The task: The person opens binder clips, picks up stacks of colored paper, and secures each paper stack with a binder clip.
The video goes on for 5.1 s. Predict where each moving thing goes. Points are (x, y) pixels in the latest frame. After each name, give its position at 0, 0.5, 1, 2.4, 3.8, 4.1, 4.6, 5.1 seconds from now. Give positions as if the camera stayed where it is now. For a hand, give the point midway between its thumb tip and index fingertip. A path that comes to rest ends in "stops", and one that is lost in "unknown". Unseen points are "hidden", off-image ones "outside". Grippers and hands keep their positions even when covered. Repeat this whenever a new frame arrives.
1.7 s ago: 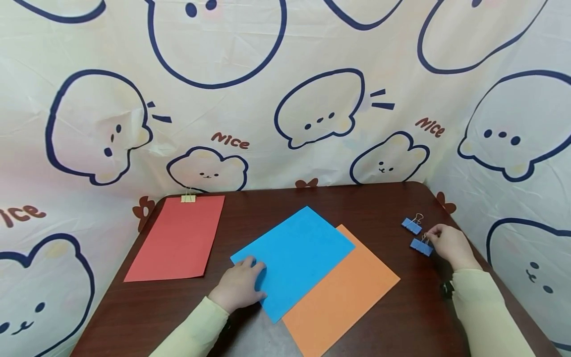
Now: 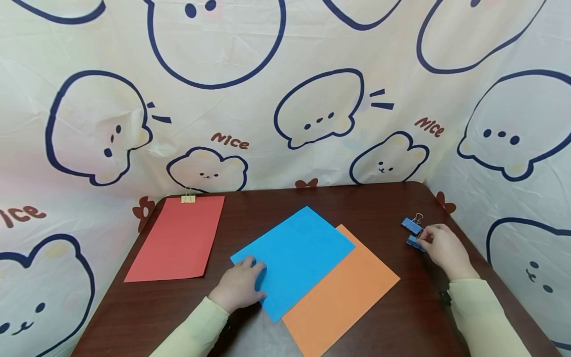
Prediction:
blue binder clip: (415, 243) (413, 242) (411, 242) (413, 245) (409, 239) (406, 237) (402, 235) (400, 235)
right hand: (415, 245) (413, 247) (412, 248) (408, 241) (407, 239) (405, 236) stops

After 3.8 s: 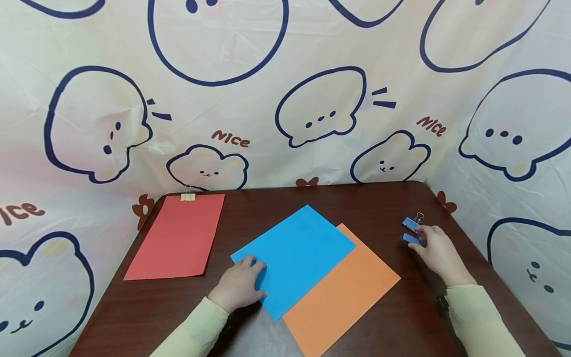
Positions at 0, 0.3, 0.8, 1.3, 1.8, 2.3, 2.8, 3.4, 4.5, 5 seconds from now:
blue binder clip: (410, 239) (407, 236) (403, 235) (401, 235) (401, 235) (402, 235) (400, 232) (401, 230) stops
right hand: (408, 239) (406, 235) (405, 233) (403, 234) (400, 235) (399, 235) (400, 231) (401, 229) stops

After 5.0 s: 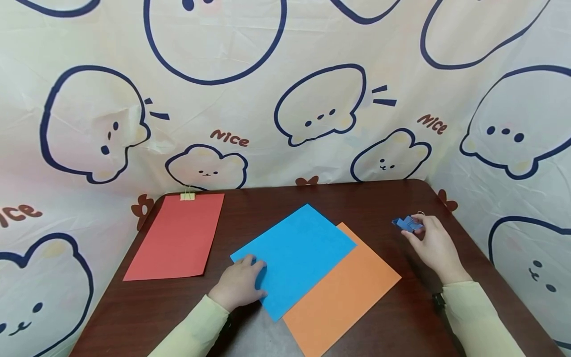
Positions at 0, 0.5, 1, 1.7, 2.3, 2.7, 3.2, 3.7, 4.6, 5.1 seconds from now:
blue binder clip: (402, 225) (400, 226) (398, 227) (394, 228) (387, 230) (385, 231) (384, 231) (383, 232) (380, 231) (378, 230)
left hand: (260, 280) (260, 279) (260, 279) (258, 264) (252, 259) (251, 254) (246, 251) stops
right hand: (404, 226) (401, 227) (398, 227) (395, 229) (388, 230) (385, 231) (384, 232) (383, 232) (380, 231) (379, 230)

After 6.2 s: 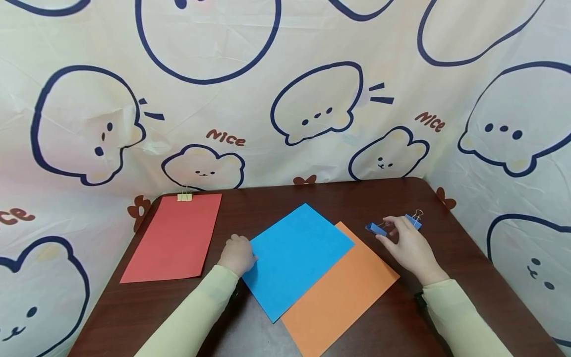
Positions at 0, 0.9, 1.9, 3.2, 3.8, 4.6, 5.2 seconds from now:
blue binder clip: (377, 229) (377, 230) (378, 230) hidden (373, 232) (358, 237) (356, 236)

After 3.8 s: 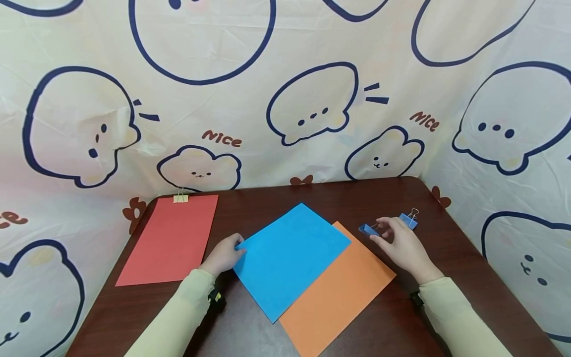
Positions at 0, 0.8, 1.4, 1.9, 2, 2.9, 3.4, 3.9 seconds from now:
blue binder clip: (369, 231) (354, 236) (353, 235) (354, 235) (355, 235) (356, 232) stops
blue paper stack: (289, 260) (289, 259) (289, 259) (289, 259) (289, 259) (288, 254) (288, 251) (288, 247)
left hand: (239, 249) (238, 249) (237, 248) (238, 251) (238, 251) (237, 241) (236, 238) (235, 234)
right hand: (370, 230) (357, 232) (356, 231) (358, 232) (358, 232) (359, 229) (363, 223) (362, 223)

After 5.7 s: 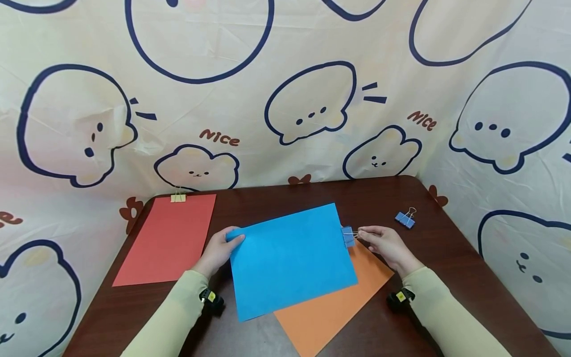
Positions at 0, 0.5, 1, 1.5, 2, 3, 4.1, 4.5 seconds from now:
blue binder clip: (349, 237) (349, 237) (349, 237) (349, 239) (346, 242) (343, 244) stops
right hand: (354, 230) (354, 231) (354, 231) (355, 233) (351, 236) (346, 238) (346, 242) (348, 252)

